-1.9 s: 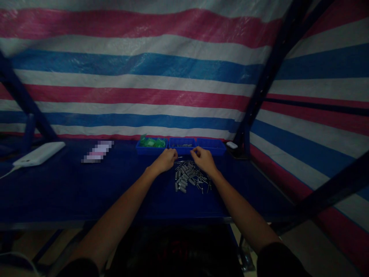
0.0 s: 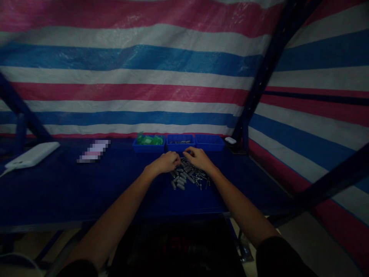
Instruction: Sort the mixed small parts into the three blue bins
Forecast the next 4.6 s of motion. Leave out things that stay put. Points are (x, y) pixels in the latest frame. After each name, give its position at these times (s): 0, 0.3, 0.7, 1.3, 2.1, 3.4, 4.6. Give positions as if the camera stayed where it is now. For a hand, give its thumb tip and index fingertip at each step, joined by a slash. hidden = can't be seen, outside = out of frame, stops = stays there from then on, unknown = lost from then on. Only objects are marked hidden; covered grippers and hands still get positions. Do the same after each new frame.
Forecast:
left hand: (179, 163)/(180, 165) (181, 170)/(181, 170) (178, 153)/(179, 149) (179, 149)/(181, 150) (177, 170)/(178, 171) (175, 154)/(176, 155) (172, 164)/(171, 163)
right hand: (184, 153)/(183, 154) (183, 154)/(183, 155) (182, 160)/(180, 155) (181, 153)/(180, 152) (185, 153)/(183, 151) (179, 154)/(175, 150) (184, 141)/(183, 138)

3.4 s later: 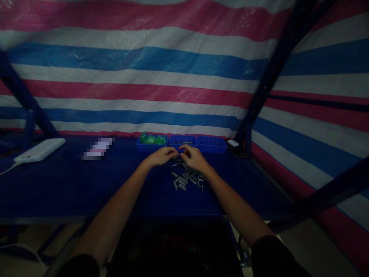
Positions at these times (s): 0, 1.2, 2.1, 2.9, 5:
short gray tube: hidden hidden (179, 152) (187, 140) hidden
left hand: (177, 155)/(178, 156) (175, 164)/(173, 163) (177, 152)/(177, 156) (181, 163)/(174, 169) (176, 157)/(179, 152)
right hand: (181, 155)/(178, 150) (187, 142)/(186, 139) (180, 154)/(179, 156) (188, 142)/(188, 141) unknown

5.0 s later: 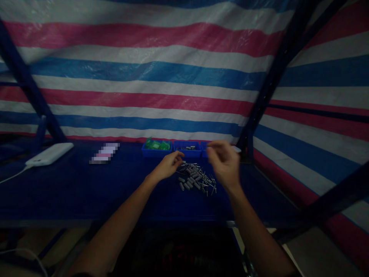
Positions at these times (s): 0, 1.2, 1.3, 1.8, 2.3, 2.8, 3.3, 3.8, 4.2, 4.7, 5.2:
short gray tube: hidden (183, 170) (181, 163) (189, 144) hidden hidden hidden hidden hidden hidden hidden
short gray tube: hidden hidden hidden hidden hidden hidden hidden hidden hidden (182, 159) (189, 141)
left hand: (181, 163)/(183, 158) (182, 170)/(180, 172) (180, 162)/(179, 167) (185, 172)/(183, 172) (183, 171)/(182, 174) (182, 161)/(181, 157) (181, 160)/(182, 160) (189, 188)/(187, 183) (184, 167)/(183, 167) (182, 158)/(181, 159) (186, 168)/(188, 168)

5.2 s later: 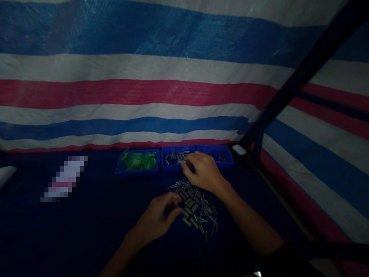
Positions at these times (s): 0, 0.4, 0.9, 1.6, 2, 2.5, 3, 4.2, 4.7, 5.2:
left hand: (179, 208)/(181, 203) (183, 216)/(187, 218) (170, 192)/(170, 188) (182, 216)/(190, 212) (185, 220)/(186, 216) (166, 189)/(169, 193) (178, 216)/(189, 212) (191, 224)/(191, 212) (188, 212)/(189, 212) (172, 192)/(171, 204)
right hand: (182, 165)/(182, 165) (184, 186)/(184, 186) (178, 202)/(176, 200) (182, 181)/(181, 169) (182, 184)/(178, 177) (174, 194)/(171, 192) (182, 169)/(184, 156) (182, 168)/(180, 163) (188, 184)/(185, 180) (177, 202)/(175, 200)

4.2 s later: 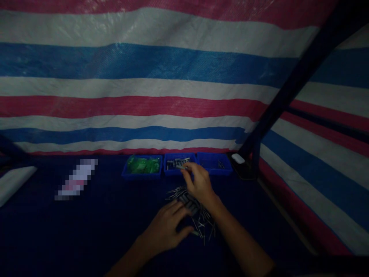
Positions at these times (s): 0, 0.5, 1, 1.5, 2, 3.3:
left hand: (190, 226)/(190, 215) (188, 215)/(188, 216) (173, 194)/(172, 206) (191, 227)/(194, 219) (191, 222)/(194, 213) (174, 191)/(173, 184)
right hand: (182, 172)/(181, 168) (188, 187)/(185, 184) (177, 204)/(175, 202) (190, 177)/(190, 170) (181, 188)/(180, 186) (180, 188)/(176, 184)

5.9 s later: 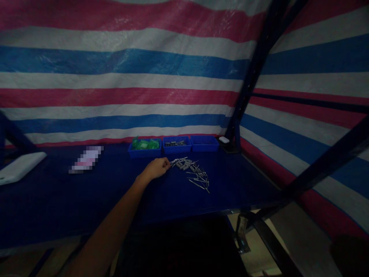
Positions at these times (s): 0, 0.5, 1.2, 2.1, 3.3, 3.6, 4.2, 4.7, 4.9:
thin metal pin: (172, 163) (172, 155) hidden hidden hidden hidden hidden hidden hidden
left hand: (169, 166)/(169, 167) (167, 153)/(167, 158) (170, 168)/(172, 167) (169, 154)/(171, 154) (172, 156)/(172, 153) (171, 156)/(171, 153) (168, 158)/(166, 156) (165, 163)/(167, 164) (166, 160)/(167, 162)

